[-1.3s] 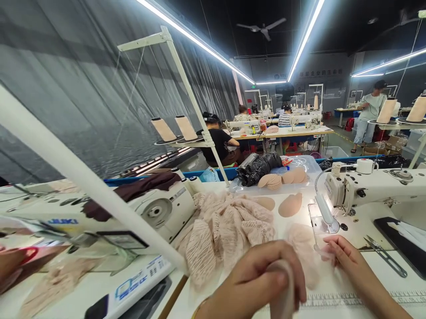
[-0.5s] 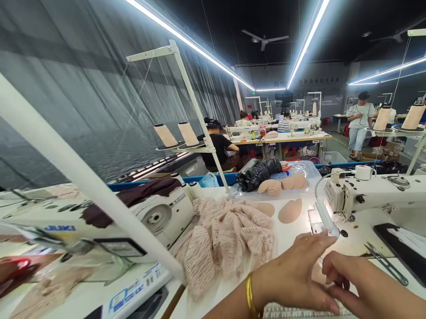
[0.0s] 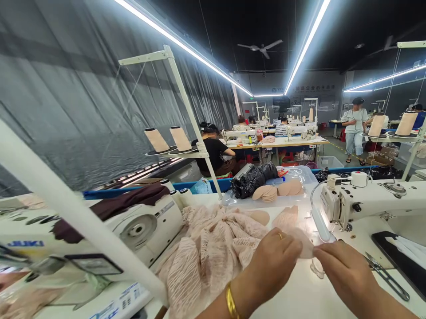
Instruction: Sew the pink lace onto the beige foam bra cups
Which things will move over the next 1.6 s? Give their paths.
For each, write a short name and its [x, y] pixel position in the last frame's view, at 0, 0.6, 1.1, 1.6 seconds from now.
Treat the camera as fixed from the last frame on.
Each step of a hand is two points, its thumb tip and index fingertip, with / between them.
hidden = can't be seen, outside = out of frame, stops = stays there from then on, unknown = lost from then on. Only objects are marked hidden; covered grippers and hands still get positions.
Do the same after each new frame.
thin beige cup piece: [301, 243] [322, 259] [324, 260] [327, 259]
left hand: [292, 254]/[295, 259] [312, 262]/[309, 265] [317, 258]/[315, 263] [323, 260]/[316, 257]
right hand: [328, 255]/[315, 250] [337, 256]/[322, 255] [340, 257]/[323, 257] [341, 257]/[328, 260]

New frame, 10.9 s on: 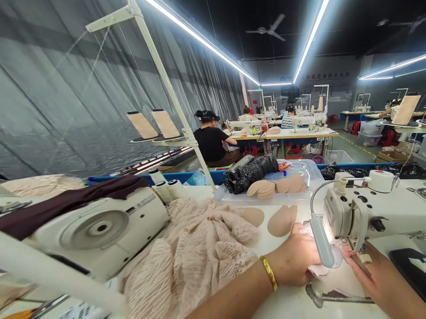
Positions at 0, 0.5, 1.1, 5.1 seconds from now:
left hand: [316, 269]/[315, 269] [316, 270]/[314, 271] [321, 280]/[318, 277] [277, 294]/[267, 289]
right hand: [349, 258]/[342, 251] [350, 260]/[342, 248] [352, 268]/[343, 263] [316, 288]/[315, 295]

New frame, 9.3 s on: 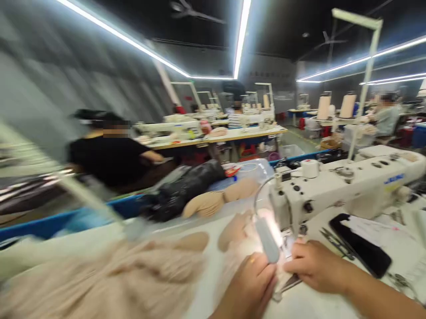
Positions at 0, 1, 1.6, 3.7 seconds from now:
beige bra cup with pink lace: [240, 261] [240, 266] [244, 252] outside
right hand: [293, 271]/[290, 279] [296, 270]/[286, 279] [296, 261]/[286, 265] unknown

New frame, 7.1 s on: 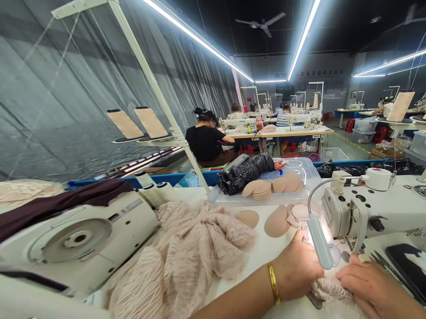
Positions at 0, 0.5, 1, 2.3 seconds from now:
beige bra cup with pink lace: [331, 284] [338, 276] [336, 272] [333, 269]
right hand: [352, 284]/[342, 294] [354, 264]/[341, 258] [356, 261]/[342, 254] [353, 268]/[331, 256]

